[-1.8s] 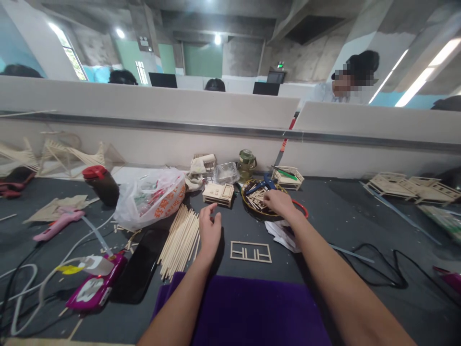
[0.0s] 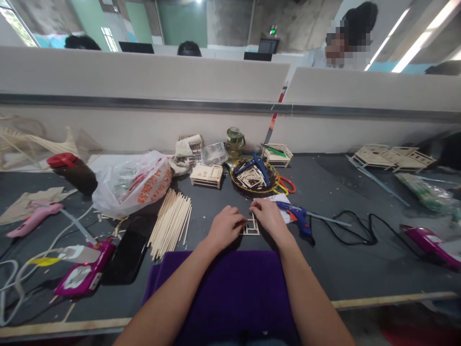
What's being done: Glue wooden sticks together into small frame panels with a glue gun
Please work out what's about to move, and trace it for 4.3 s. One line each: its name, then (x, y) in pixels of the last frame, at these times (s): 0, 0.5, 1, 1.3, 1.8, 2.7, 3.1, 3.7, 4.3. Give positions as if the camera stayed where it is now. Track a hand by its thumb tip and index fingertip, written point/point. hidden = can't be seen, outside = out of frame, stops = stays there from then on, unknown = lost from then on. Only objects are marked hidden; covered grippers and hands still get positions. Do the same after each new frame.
left hand: (245, 223)/(249, 225) (246, 224)/(250, 225) (244, 222)/(248, 223) (242, 219)/(245, 221) (246, 218)/(245, 218) (253, 217)/(249, 216) stops

